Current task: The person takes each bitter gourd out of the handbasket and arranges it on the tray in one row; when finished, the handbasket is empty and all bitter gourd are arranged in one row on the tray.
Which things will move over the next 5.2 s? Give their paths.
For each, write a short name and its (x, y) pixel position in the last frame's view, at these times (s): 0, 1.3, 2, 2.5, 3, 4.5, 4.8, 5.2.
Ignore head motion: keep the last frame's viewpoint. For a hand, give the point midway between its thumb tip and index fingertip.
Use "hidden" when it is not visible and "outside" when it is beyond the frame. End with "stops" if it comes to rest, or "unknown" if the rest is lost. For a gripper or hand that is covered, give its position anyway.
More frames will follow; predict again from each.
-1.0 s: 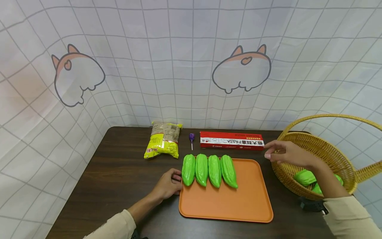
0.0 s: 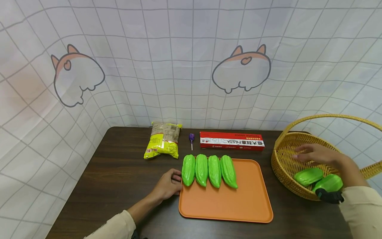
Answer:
green bitter gourd: (309, 176) (304, 177) (298, 175) (297, 175) (298, 174) (297, 164) (298, 164) (300, 161)
right hand: (290, 152) (291, 155) (289, 155) (287, 159) (286, 160) (289, 148) (290, 147) (292, 145)

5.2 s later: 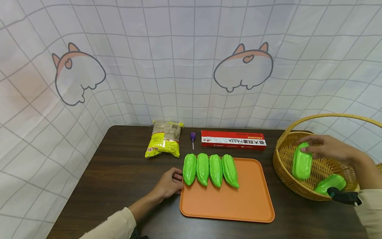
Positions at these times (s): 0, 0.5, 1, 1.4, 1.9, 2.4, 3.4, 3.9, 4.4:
green bitter gourd: (302, 161) (300, 161) (290, 167) (278, 170) (267, 171) (261, 170) (256, 174) (254, 170) (254, 169)
right hand: (295, 145) (294, 144) (285, 149) (278, 155) (267, 159) (261, 164) (257, 169) (254, 167) (251, 165)

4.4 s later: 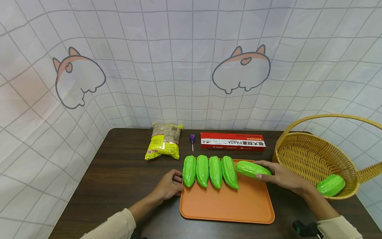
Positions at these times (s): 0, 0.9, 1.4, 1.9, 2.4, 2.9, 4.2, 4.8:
green bitter gourd: (253, 170) (250, 168) (248, 167) (247, 173) (245, 174) stops
right hand: (251, 166) (245, 163) (242, 163) (241, 165) (242, 163) stops

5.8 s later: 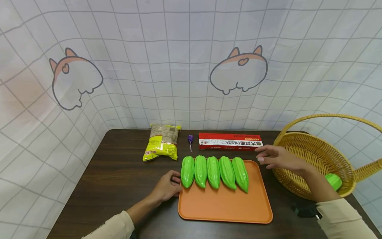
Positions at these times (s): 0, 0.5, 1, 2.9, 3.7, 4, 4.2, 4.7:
green bitter gourd: (329, 183) (329, 183) (329, 183) (313, 180) (302, 174) stops
right hand: (255, 154) (272, 151) (290, 151) (299, 153) (292, 156) stops

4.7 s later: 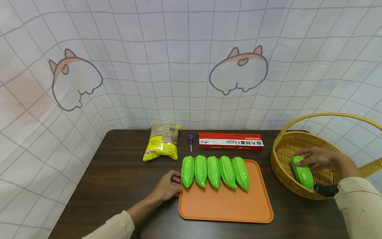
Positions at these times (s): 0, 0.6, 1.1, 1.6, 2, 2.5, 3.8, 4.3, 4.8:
green bitter gourd: (303, 172) (304, 164) (302, 160) (297, 160) (294, 163) (290, 167) (270, 174) (266, 174) (261, 173)
right hand: (291, 158) (294, 149) (293, 146) (290, 145) (286, 147) (281, 151) (262, 157) (258, 157) (254, 158)

